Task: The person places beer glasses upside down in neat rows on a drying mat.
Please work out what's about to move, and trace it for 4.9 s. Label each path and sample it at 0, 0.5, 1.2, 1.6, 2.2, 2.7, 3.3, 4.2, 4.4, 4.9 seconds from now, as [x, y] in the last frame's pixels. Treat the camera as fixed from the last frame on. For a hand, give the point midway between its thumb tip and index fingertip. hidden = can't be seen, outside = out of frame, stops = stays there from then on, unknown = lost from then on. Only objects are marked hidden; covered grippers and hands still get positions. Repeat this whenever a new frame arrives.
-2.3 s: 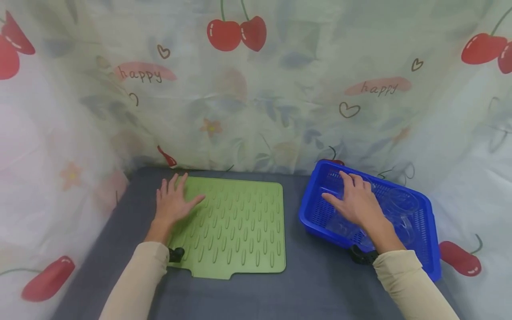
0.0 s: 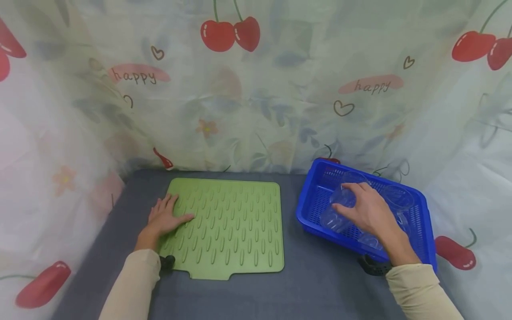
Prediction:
clear ribbed beer glass with handle: [341, 212] [340, 198] [324, 185] [312, 181] [293, 182] [271, 185] [249, 189] [229, 192] [223, 193] [217, 193]
right hand: [334, 195] [341, 182] [341, 171] [331, 169] [311, 171] [290, 175] [267, 179] [245, 182] [240, 181] [232, 182]

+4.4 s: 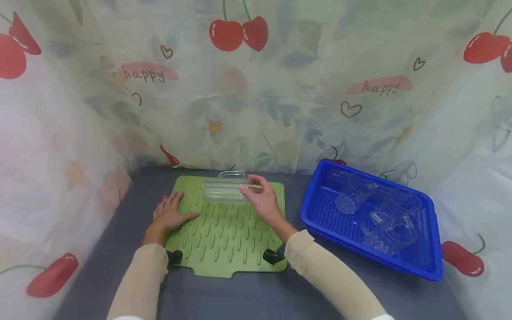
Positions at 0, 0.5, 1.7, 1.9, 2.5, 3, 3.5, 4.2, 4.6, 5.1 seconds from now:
clear ribbed beer glass with handle: [228, 191] [222, 191] [215, 192] [213, 192] [211, 191] [209, 190] [208, 187] [206, 184] [203, 183] [201, 184]
right hand: [245, 180] [237, 181] [231, 182] [230, 181] [227, 181] [227, 180] [226, 184] [225, 187] [230, 187] unknown

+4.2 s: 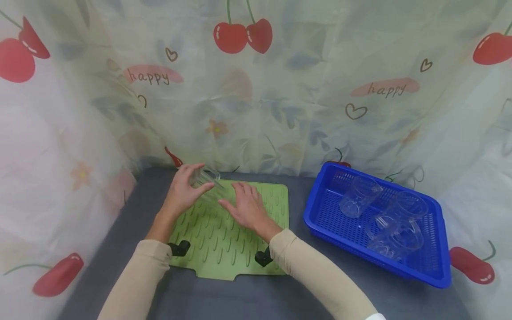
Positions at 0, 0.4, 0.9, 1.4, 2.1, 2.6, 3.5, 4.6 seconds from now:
left hand: [211, 174] [214, 176] [213, 177] [216, 176] [221, 177] [212, 173] [202, 190] [202, 201]

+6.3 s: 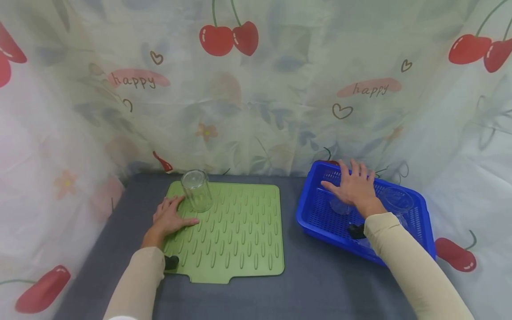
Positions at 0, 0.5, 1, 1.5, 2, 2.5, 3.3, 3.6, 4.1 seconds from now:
clear ribbed beer glass with handle: [348, 196] [348, 196] [348, 196] [348, 196] [348, 195] [344, 191] [339, 179] [337, 173] [331, 166]
right hand: [329, 171] [336, 175] [338, 178] [339, 178] [338, 179] [336, 175] [334, 162] [337, 158] [330, 153]

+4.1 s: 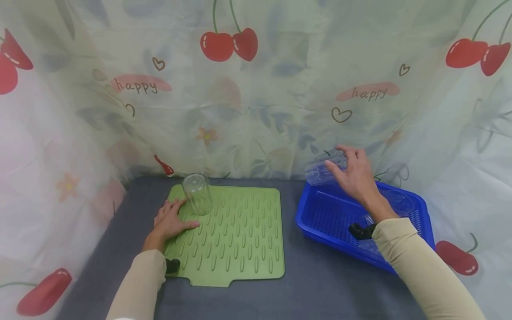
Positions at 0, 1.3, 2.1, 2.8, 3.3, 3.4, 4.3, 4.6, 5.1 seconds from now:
clear ribbed beer glass with handle: [330, 169] [293, 173] [270, 179] [262, 184] [258, 185] [257, 185] [250, 186] stops
left hand: [195, 208] [195, 208] [194, 208] [195, 207] [189, 197] [188, 193] [224, 170] [234, 176] [234, 174]
right hand: [329, 155] [301, 161] [279, 165] [271, 171] [266, 173] [265, 173] [258, 174] stops

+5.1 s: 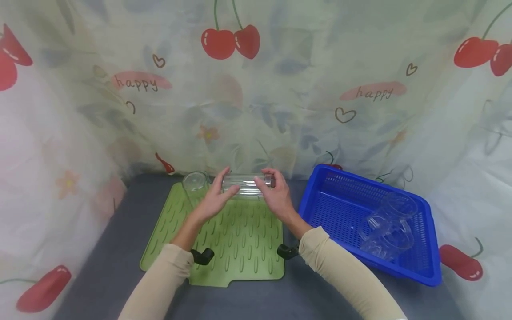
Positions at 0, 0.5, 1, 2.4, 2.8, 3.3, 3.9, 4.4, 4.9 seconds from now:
left hand: [235, 174] [236, 171] [236, 171] [250, 184] [255, 185] [261, 187] [263, 185] [258, 180] unknown
right hand: [258, 174] [258, 174] [255, 179] [268, 182] [271, 182] [274, 183] unknown

